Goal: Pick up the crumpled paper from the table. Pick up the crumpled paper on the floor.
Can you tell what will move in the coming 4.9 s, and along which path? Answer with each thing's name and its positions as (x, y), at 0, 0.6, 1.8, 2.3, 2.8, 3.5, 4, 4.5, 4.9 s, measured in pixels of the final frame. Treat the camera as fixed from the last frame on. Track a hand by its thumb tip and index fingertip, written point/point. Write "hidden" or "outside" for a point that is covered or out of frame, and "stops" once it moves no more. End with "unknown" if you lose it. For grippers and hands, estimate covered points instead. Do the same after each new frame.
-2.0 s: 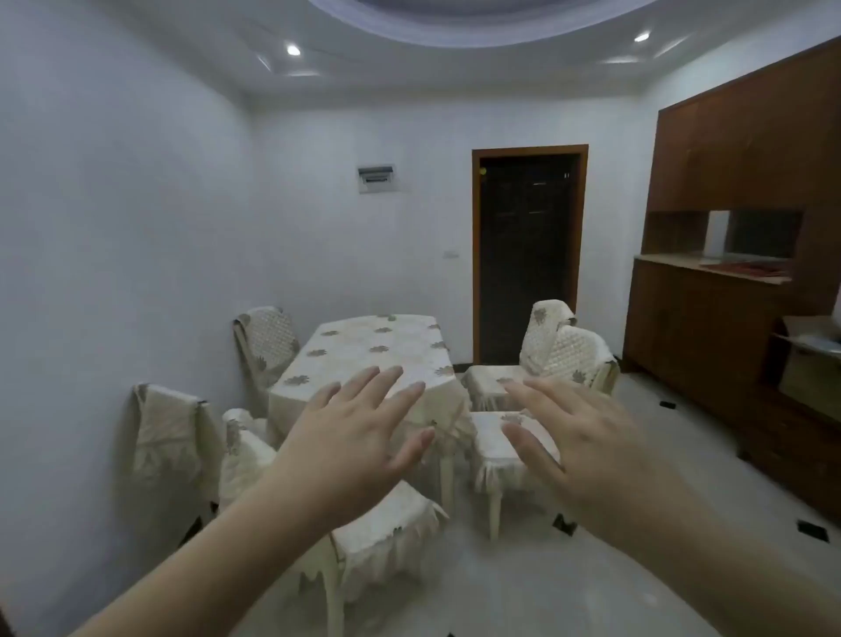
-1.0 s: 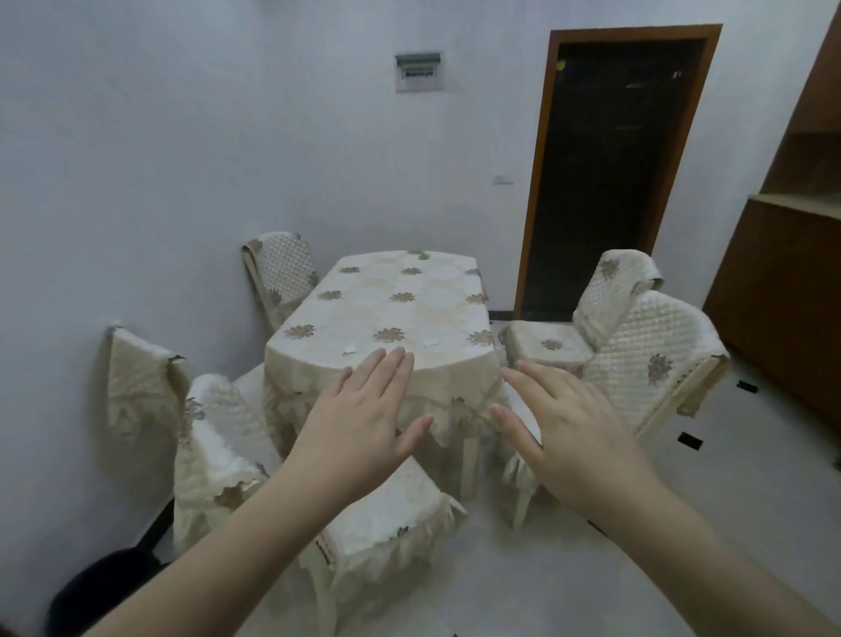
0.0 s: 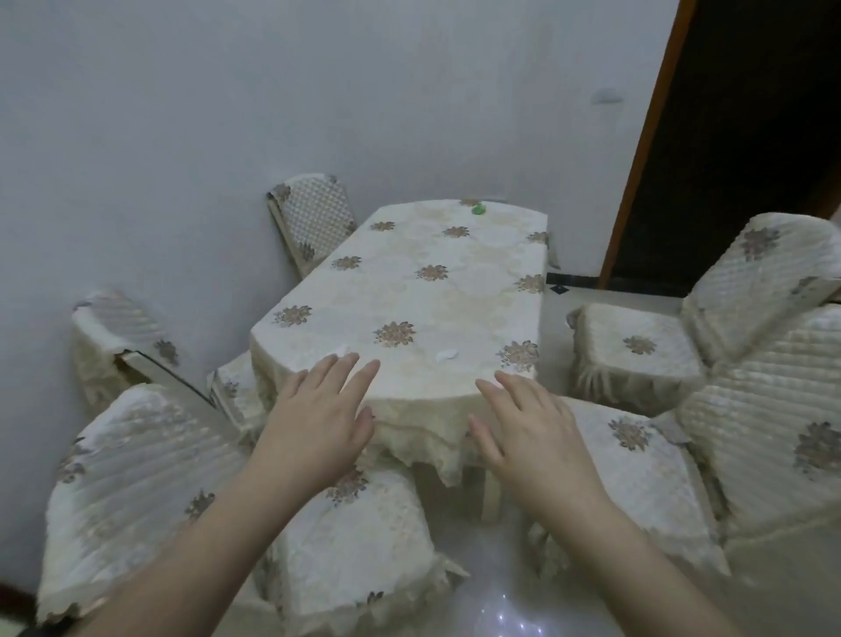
crumpled off-white paper: (342, 351) (342, 351) hidden (349, 359) (348, 343) (339, 379) (403, 396) (670, 553) outside
crumpled white paper: (447, 355) (447, 355) hidden (434, 359) (430, 338) (429, 382) (514, 428) outside outside
left hand: (364, 409)/(366, 373) (333, 361)/(335, 341) (351, 362)/(341, 344) (343, 363)/(341, 365) (350, 340)/(351, 337) (339, 363)/(354, 365) (411, 384)/(419, 369) (695, 547)/(711, 545) outside
right hand: (475, 418)/(485, 393) (416, 353)/(421, 335) (448, 372)/(441, 361) (433, 355)/(429, 355) (417, 325)/(416, 323) (402, 357)/(405, 355) (493, 399)/(489, 387) outside/(839, 590) outside

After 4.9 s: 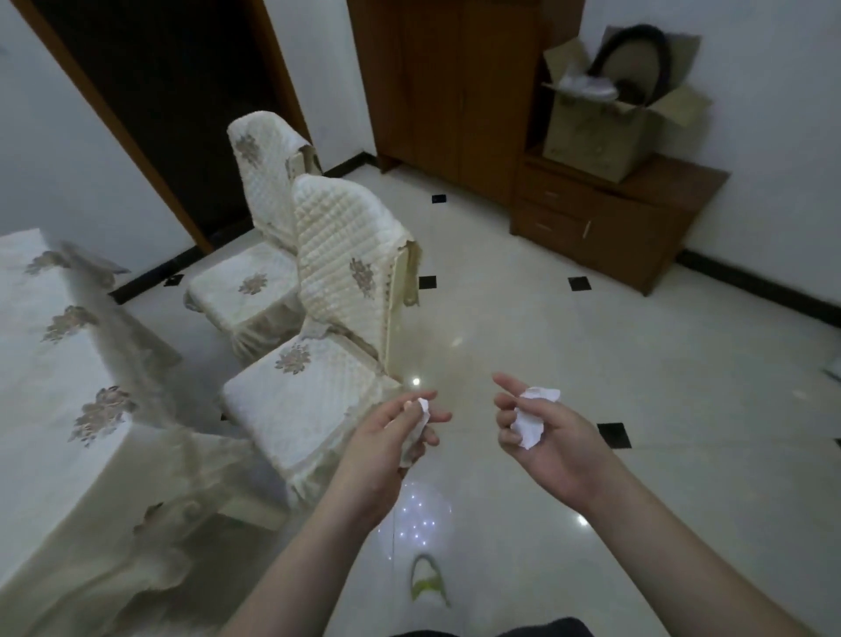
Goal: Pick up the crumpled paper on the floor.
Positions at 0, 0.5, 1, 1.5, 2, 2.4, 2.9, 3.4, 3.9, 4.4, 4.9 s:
crumpled off-white paper: (415, 429) (418, 302) (461, 235) (490, 168) (426, 141) (411, 116) (401, 86) (358, 88) (318, 74) (307, 60) (265, 66)
crumpled white paper: (531, 419) (515, 302) (551, 238) (568, 161) (486, 131) (461, 111) (443, 86) (394, 76) (355, 60) (330, 45) (281, 54)
left hand: (422, 404)/(436, 398) (427, 286)/(435, 292) (466, 225)/(476, 219) (494, 163)/(497, 153) (427, 129)/(432, 127) (413, 105)/(417, 103) (397, 79)/(403, 75) (353, 82)/(358, 80) (313, 63)/(314, 63) (300, 53)/(303, 53) (258, 59)/(258, 61)
right hand: (510, 400)/(488, 382) (501, 278)/(482, 271) (535, 218)/(525, 221) (555, 142)/(543, 152) (474, 114)/(468, 128) (459, 89)/(445, 112) (438, 69)/(427, 87) (389, 61)/(380, 77) (350, 47)/(341, 61) (324, 33)/(318, 46) (271, 43)/(270, 57)

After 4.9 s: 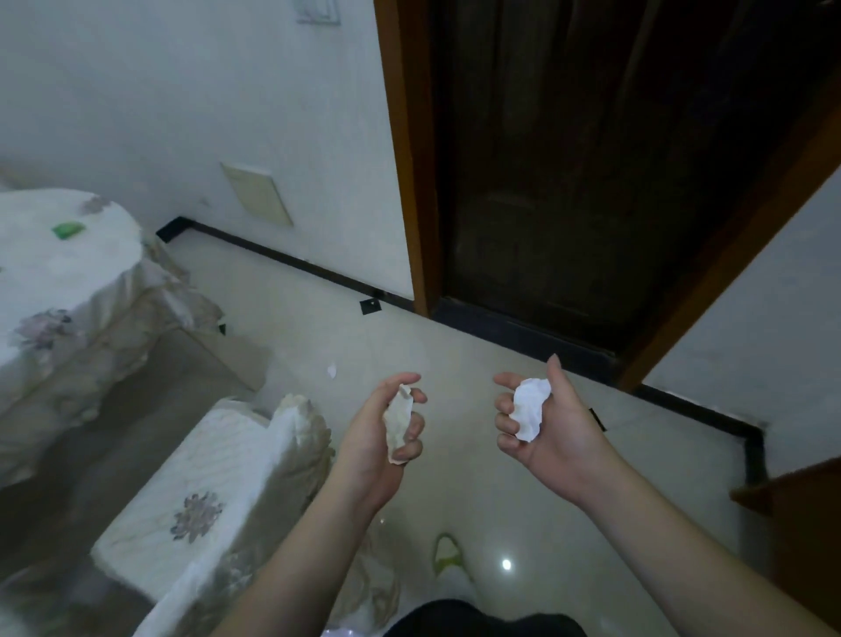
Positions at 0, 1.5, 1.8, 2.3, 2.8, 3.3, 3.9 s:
crumpled off-white paper: (398, 422) (292, 241) (232, 238) (213, 227) (209, 226) (248, 298) (287, 361)
crumpled white paper: (530, 407) (357, 210) (299, 212) (273, 201) (258, 206) (283, 287) (330, 364)
left hand: (410, 388)/(420, 380) (286, 225)/(291, 222) (226, 223)/(231, 219) (206, 215)/(211, 215) (200, 220)/(204, 216) (239, 293)/(243, 289) (281, 357)/(283, 353)
right hand: (545, 356)/(490, 383) (348, 188)/(335, 212) (287, 192)/(277, 218) (259, 187)/(255, 205) (241, 202)/(245, 210) (276, 292)/(277, 294) (329, 364)/(318, 366)

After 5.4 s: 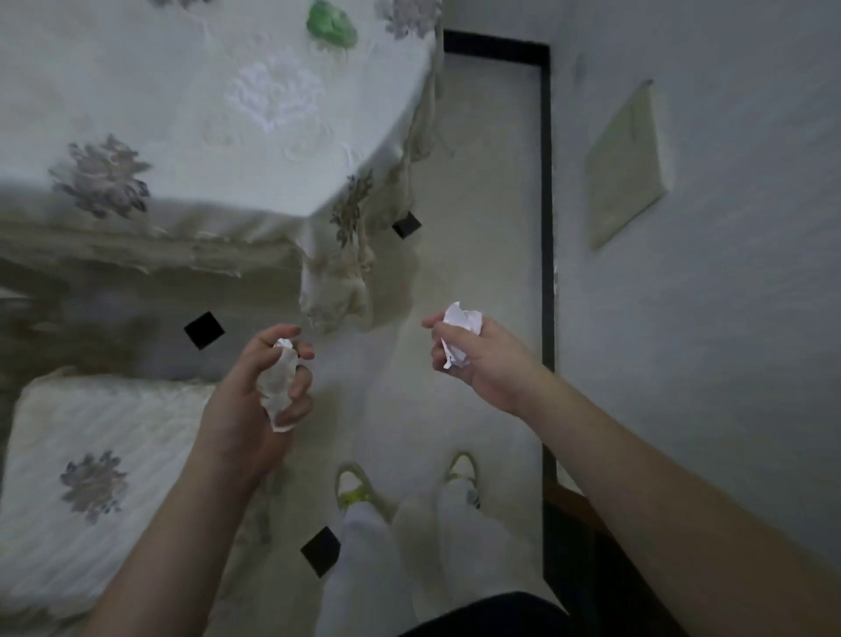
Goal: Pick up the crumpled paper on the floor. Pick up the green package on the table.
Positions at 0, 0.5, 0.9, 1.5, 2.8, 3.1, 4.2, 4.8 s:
crumpled off-white paper: (277, 384) (11, 372) (119, 248) (377, 37) hidden hidden outside outside
crumpled white paper: (457, 335) (469, 291) (517, 241) (712, 20) outside outside outside outside
green package: (331, 25) (331, 25) (331, 25) (331, 25) (338, 7) outside outside outside
left hand: (287, 357)/(301, 339) (24, 311)/(67, 270) (140, 195)/(166, 162) outside (359, 25)/(324, 20) (351, 14)/(331, 6) outside outside
right hand: (436, 329)/(426, 328) (425, 233)/(425, 244) (501, 160)/(497, 196) outside/(671, 2) outside outside outside outside

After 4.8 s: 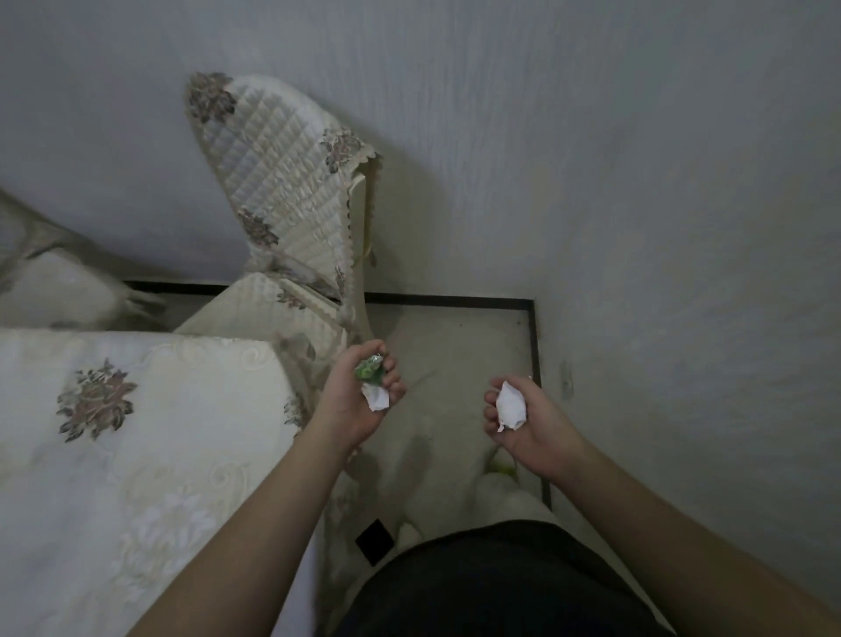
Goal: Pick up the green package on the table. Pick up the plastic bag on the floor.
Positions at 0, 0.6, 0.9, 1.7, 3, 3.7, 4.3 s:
crumpled off-white paper: (376, 397) (406, 351) (405, 371) (404, 406) (423, 411) (395, 356) (332, 321)
crumpled white paper: (511, 406) (481, 350) (461, 374) (423, 387) (458, 376) (470, 323) (424, 228)
green package: (369, 369) (397, 334) (398, 360) (402, 399) (420, 404) (389, 343) (323, 301)
clear plastic bag: hidden (434, 355) (434, 355) (419, 388) (448, 390) (443, 314) (421, 229)
left hand: (384, 349)/(382, 356) (401, 320)/(404, 320) (400, 351)/(401, 350) (402, 390)/(404, 391) (422, 394)/(422, 394) (395, 325)/(394, 332) (333, 276)/(334, 288)
right hand: (497, 378)/(490, 386) (469, 331)/(465, 334) (453, 360)/(452, 362) (422, 384)/(425, 382) (457, 378)/(453, 381) (456, 311)/(450, 311) (410, 200)/(403, 223)

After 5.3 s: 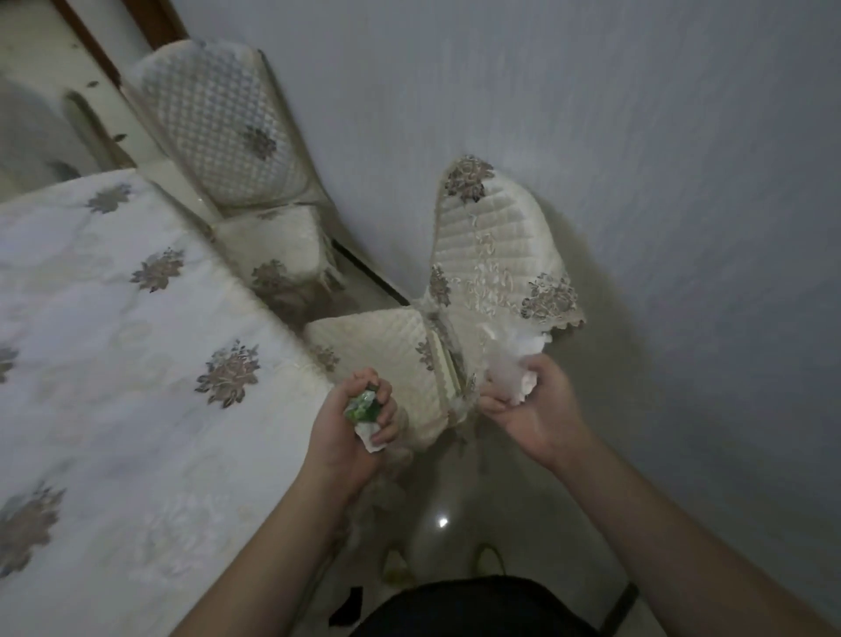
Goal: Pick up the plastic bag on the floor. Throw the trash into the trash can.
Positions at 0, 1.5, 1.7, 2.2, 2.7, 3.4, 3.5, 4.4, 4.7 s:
crumpled off-white paper: (369, 436) outside hidden hidden hidden hidden hidden hidden hidden
green package: (363, 406) outside hidden hidden hidden hidden hidden hidden hidden
clear plastic bag: (507, 360) outside outside outside hidden hidden hidden hidden hidden
right hand: (504, 363)/(504, 364) outside outside unknown

